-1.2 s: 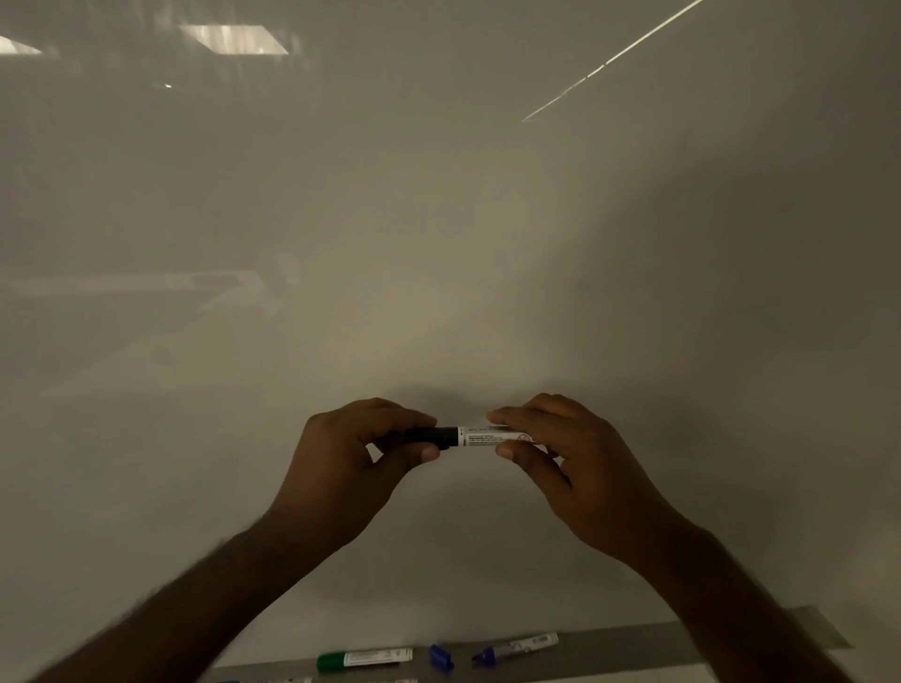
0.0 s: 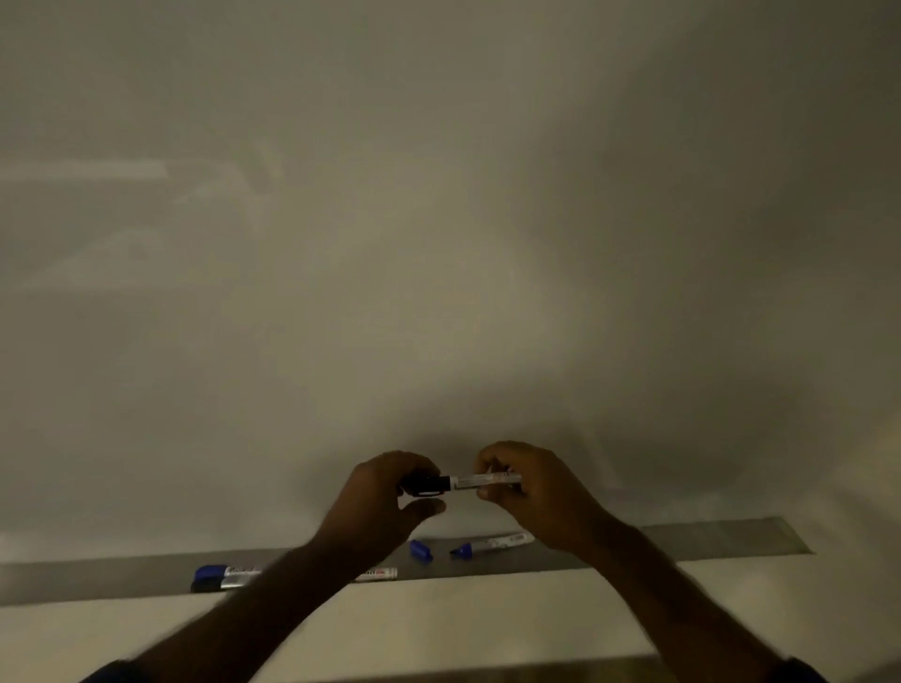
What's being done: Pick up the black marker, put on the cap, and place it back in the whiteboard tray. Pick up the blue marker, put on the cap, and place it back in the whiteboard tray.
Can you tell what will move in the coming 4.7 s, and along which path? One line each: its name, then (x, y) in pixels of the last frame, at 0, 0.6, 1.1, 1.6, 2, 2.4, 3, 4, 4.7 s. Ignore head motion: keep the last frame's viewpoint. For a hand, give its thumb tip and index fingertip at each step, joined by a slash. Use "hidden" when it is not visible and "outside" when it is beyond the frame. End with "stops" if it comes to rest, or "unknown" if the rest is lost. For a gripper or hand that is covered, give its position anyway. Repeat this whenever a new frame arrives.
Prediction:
black marker: (463, 483) (456, 559) (454, 575) stops
blue marker: (493, 544) (493, 544) (493, 544) (493, 544) (495, 550) (503, 548) (494, 449) (375, 296) (371, 323)
blue marker cap: (421, 551) (421, 551) (421, 551) (421, 551) (421, 551) (422, 542) (393, 451) (246, 284) (293, 320)
left hand: (442, 502)/(442, 481) (429, 556)/(437, 545) (430, 574)/(433, 551) (414, 551)/(421, 537) (410, 556)/(413, 552) (421, 541)/(418, 540) (397, 465)/(386, 447) (263, 302)/(272, 270) (302, 322)/(320, 317)
right hand: (478, 493)/(476, 481) (470, 545)/(461, 539) (464, 564)/(451, 549) (462, 559)/(453, 550) (503, 549)/(491, 544) (506, 545)/(499, 541) (492, 450)/(491, 443) (377, 307)/(368, 274) (369, 329)/(371, 314)

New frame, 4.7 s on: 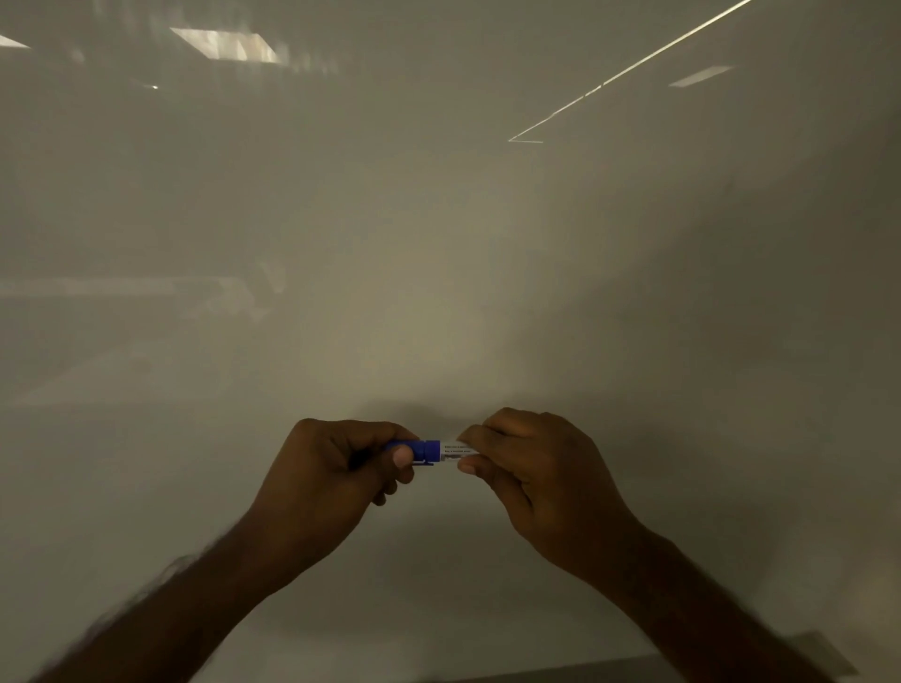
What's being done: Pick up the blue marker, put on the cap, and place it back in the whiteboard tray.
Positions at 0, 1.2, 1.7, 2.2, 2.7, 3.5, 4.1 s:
blue marker: (465, 451) (482, 576) (488, 676) outside outside outside outside
blue marker cap: (411, 452) (442, 579) (459, 677) outside outside outside outside
left hand: (404, 451)/(427, 447) (418, 592)/(421, 560) outside/(400, 674) outside/(401, 682) outside outside outside
right hand: (465, 457)/(459, 442) (476, 575)/(479, 570) (490, 667)/(488, 675) outside outside outside outside

